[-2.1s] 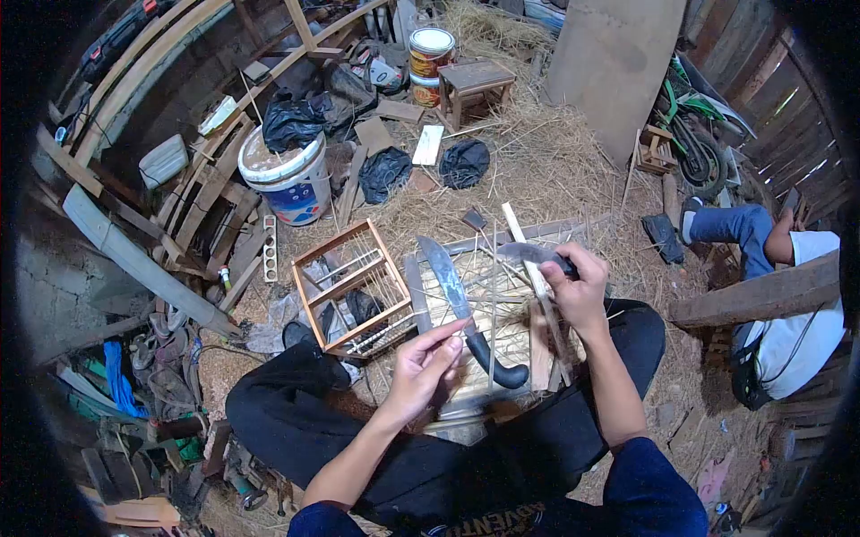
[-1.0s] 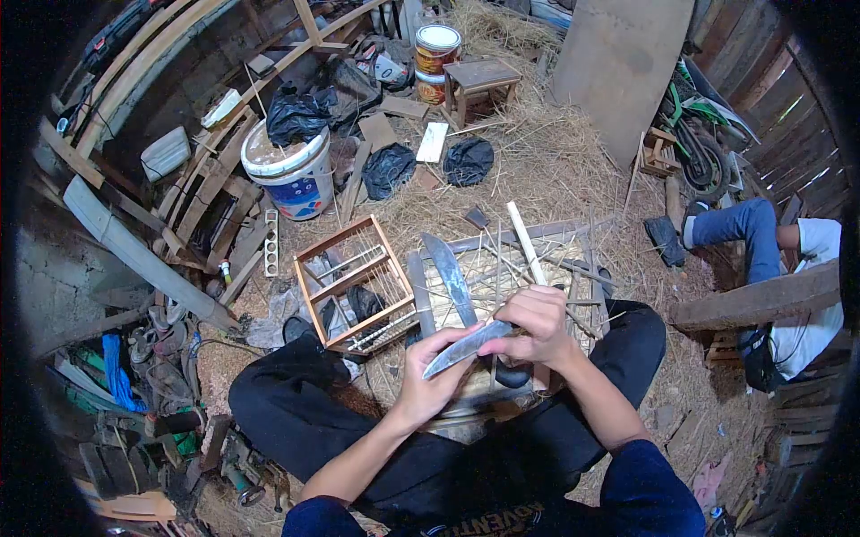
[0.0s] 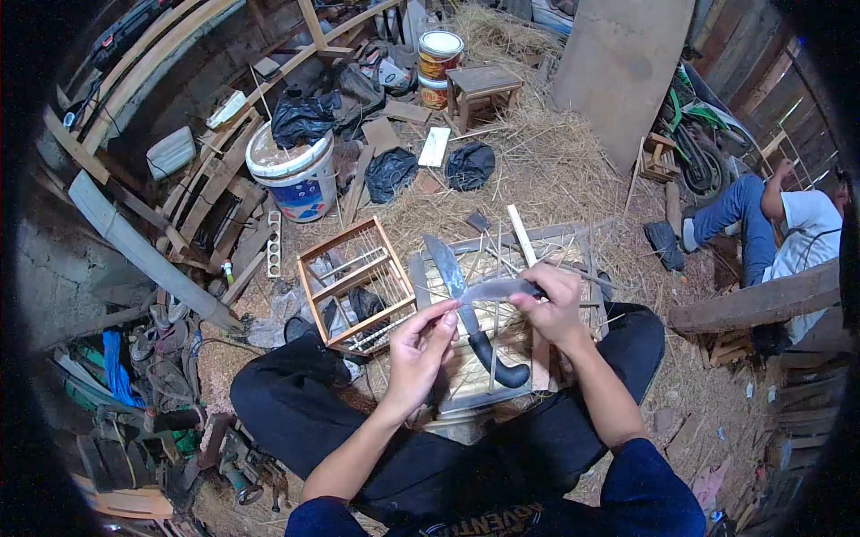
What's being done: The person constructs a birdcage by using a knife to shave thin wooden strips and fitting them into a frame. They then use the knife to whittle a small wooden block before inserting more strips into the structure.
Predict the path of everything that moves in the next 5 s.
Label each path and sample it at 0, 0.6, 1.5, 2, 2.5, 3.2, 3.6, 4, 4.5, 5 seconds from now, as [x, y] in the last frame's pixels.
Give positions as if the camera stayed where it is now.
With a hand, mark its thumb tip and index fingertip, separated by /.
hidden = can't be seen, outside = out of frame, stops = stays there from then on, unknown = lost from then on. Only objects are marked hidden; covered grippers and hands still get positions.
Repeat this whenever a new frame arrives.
small carving knife: [505, 287] [487, 303] [470, 322] [480, 330] [489, 315] [530, 255] [494, 296] [466, 324] [472, 322] [476, 311]
thin wooden strip: [457, 307] [465, 322] [467, 310] [477, 316] [467, 309] [457, 304] [457, 309] [465, 312] [465, 312] [459, 329]
left hand: [451, 319]/[458, 306] [458, 328]/[459, 305] [458, 337]/[459, 311] [472, 346]/[475, 317] [463, 337]/[467, 312] [450, 325]/[458, 306] [451, 325]/[455, 306] [455, 338]/[459, 311] [457, 337]/[460, 314] [452, 329]/[452, 307]
right hand: [500, 303]/[522, 282] [484, 315]/[507, 296] [472, 332]/[491, 310] [479, 343]/[506, 313] [491, 322]/[517, 298] [529, 261]/[543, 265] [492, 305]/[510, 297] [468, 340]/[492, 313] [471, 336]/[500, 307] [475, 323]/[506, 302]

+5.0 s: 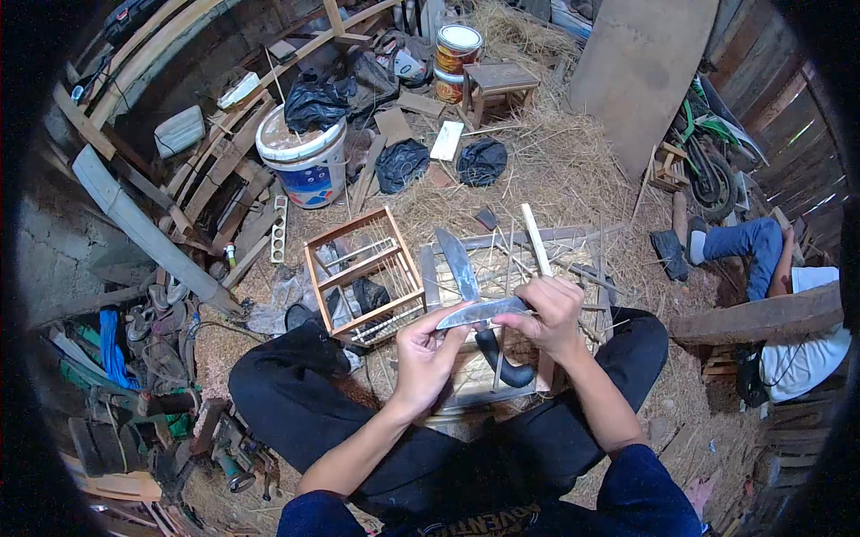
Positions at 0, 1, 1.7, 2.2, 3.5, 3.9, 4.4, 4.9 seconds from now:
small carving knife: [492, 309] [508, 262] [524, 263] [477, 300] [483, 324] [539, 263] [477, 328] [581, 220]
thin wooden strip: [474, 326] [460, 300] [457, 303] [453, 320] [460, 351] [457, 326] [460, 352] [491, 367]
left hand: [467, 325]/[469, 303] [448, 307]/[451, 291] [438, 304]/[439, 292] [455, 312]/[459, 302] [473, 338]/[481, 305] [462, 328]/[468, 302] [471, 339]/[478, 303] [490, 367]/[501, 342]
right hand: [490, 321]/[522, 302] [493, 308]/[519, 265] [513, 276]/[535, 239] [485, 312]/[493, 286] [495, 332]/[503, 302] [545, 273]/[552, 262] [487, 337]/[495, 312] [585, 233]/[590, 226]

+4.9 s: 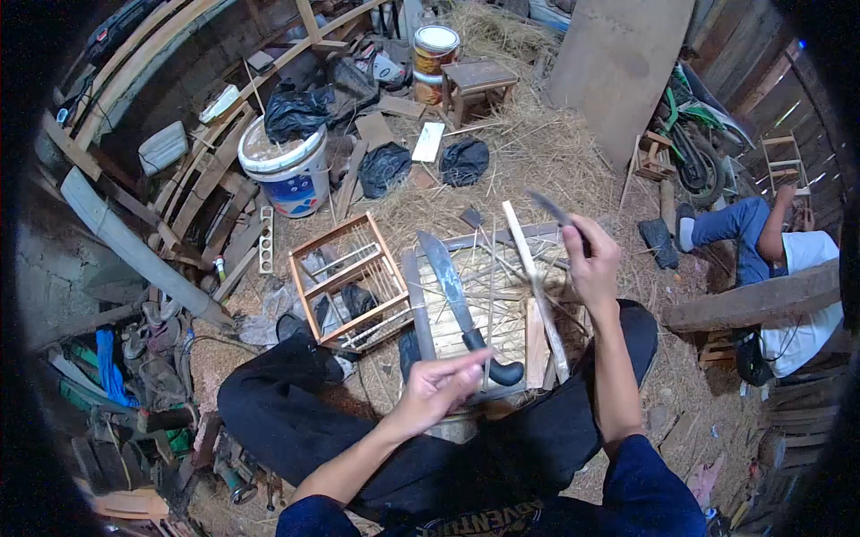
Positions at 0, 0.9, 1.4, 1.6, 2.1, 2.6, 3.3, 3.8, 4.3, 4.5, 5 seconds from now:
small carving knife: [558, 215] [462, 333] [514, 256] [478, 298] [461, 326] [534, 246] [458, 329] [556, 216] [452, 314] [462, 295] [479, 261]
thin wooden strip: [473, 368] [446, 357] [431, 325] [428, 331] [442, 351] [435, 336] [437, 365] [442, 350] [428, 396] stops
left hand: [471, 368]/[482, 342] [456, 347]/[463, 310] [431, 329]/[441, 306] [432, 326]/[439, 301] [454, 338]/[458, 305] [440, 334]/[447, 307] [453, 341]/[455, 309] [447, 337]/[459, 312] [428, 323]/[435, 301] [433, 322]/[443, 304] [443, 323]/[452, 299]
right hand: [563, 228]/[568, 220] [474, 339]/[484, 313] [522, 267]/[535, 254] [482, 308]/[497, 287] [471, 335]/[482, 309] [535, 258]/[545, 246] [468, 340]/[480, 310] [558, 229]/[566, 222] [459, 323]/[473, 303] [474, 307]/[483, 292] [505, 275]/[499, 263]

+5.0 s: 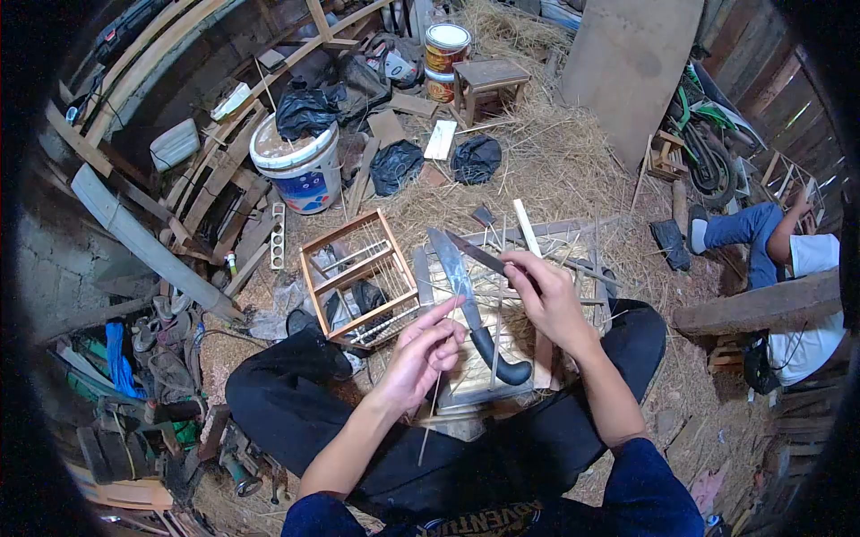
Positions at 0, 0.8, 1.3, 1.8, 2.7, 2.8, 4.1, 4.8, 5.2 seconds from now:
small carving knife: [486, 259] [469, 277] [483, 259] [459, 287] [474, 272] [453, 293] [453, 294] [470, 271] [471, 267]
thin wooden strip: [435, 392] [423, 382] [422, 381] [420, 380] [422, 377] [420, 379] [418, 378] [435, 378] [434, 379]
right hand: [512, 273]/[506, 261] [508, 293]/[486, 268] [513, 285]/[492, 257] [495, 305]/[474, 280] [500, 291]/[489, 262] [485, 311]/[469, 286] [486, 312]/[466, 286] [492, 291]/[481, 265] [494, 288]/[486, 259]

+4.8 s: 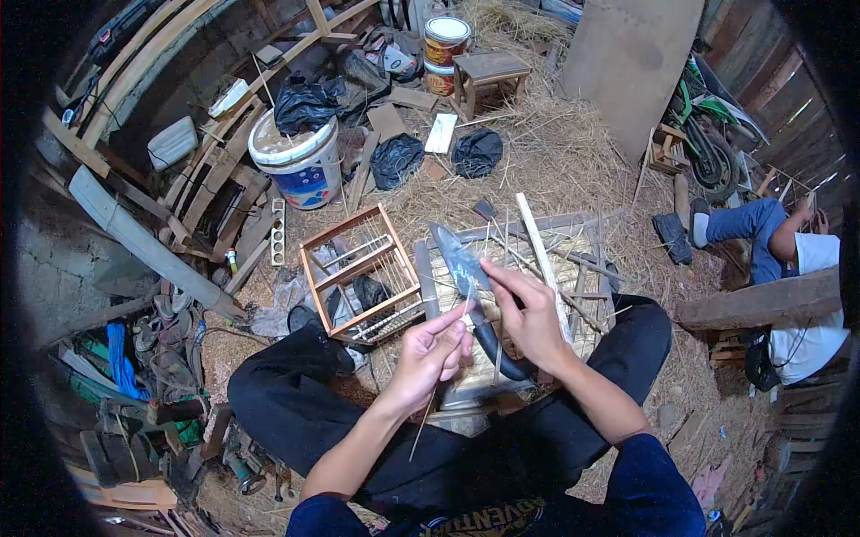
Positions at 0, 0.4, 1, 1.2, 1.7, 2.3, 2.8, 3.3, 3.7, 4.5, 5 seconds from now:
small carving knife: [474, 267] [475, 264] [472, 268] [471, 272] [472, 274] [481, 261] [470, 276] [453, 284] [482, 253] [478, 261] [445, 293]
thin wooden strip: [439, 376] [439, 377] [440, 380] [439, 378] [443, 335] [461, 309] [454, 308] [448, 304] [456, 299] [442, 296] [435, 298]
left hand: [461, 325]/[471, 303] [460, 321]/[469, 301] [461, 322]/[474, 303] [455, 323]/[465, 300] [450, 320]/[461, 308] [451, 317]/[466, 314] [447, 316]/[461, 318] [444, 312]/[453, 312] [449, 315]/[461, 300] [434, 316]/[442, 311] [434, 309]/[447, 308]
right hand: [496, 287]/[485, 261] [499, 284]/[490, 255] [496, 293]/[484, 263] [497, 292]/[484, 267] [498, 295]/[485, 267] [507, 286]/[493, 255] [494, 300]/[478, 272] [485, 308]/[466, 279] [506, 287]/[494, 256] [504, 292]/[490, 262] [486, 311]/[467, 287]

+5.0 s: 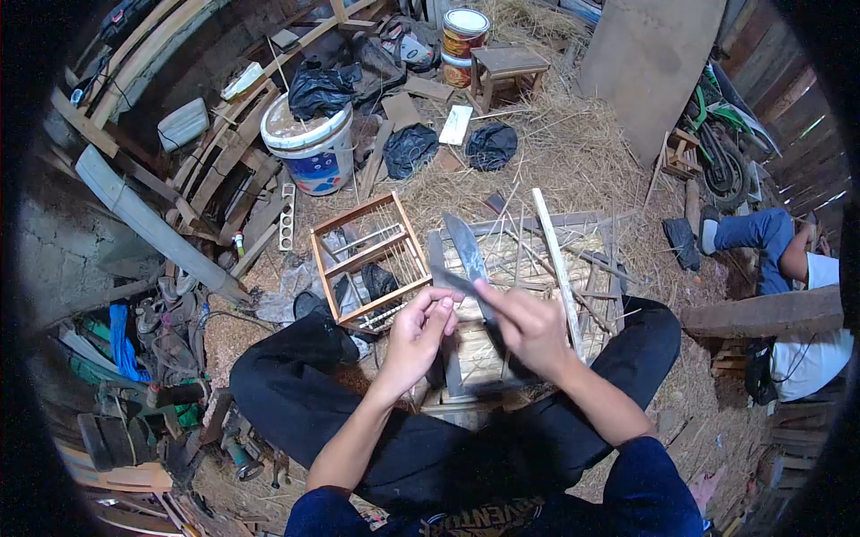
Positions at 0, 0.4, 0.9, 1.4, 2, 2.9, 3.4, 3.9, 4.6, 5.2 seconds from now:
small carving knife: [462, 285] [495, 249] [460, 282] [516, 229] [507, 233] [505, 237] [467, 275] [504, 239] [546, 217] [516, 242]
thin wooden strip: [451, 290] [460, 263] [457, 262] [470, 270] [474, 263] [479, 276] [489, 258] [482, 254] [495, 262] [488, 268]
left hand: [450, 301]/[462, 300] [448, 301]/[458, 292] [444, 299]/[452, 286] [446, 302]/[452, 295] [443, 304]/[445, 302] [450, 306]/[455, 303] [453, 301]/[461, 299] [453, 303]/[461, 303] [457, 309]/[464, 305] [449, 303]/[454, 293]
right hand: [502, 305]/[485, 280] [524, 280]/[512, 249] [506, 299]/[488, 274] [540, 267]/[528, 236] [530, 269]/[524, 235] [521, 273]/[514, 244] [512, 292]/[495, 267] [530, 271]/[521, 239] [565, 244]/[560, 214] [541, 269]/[531, 242]

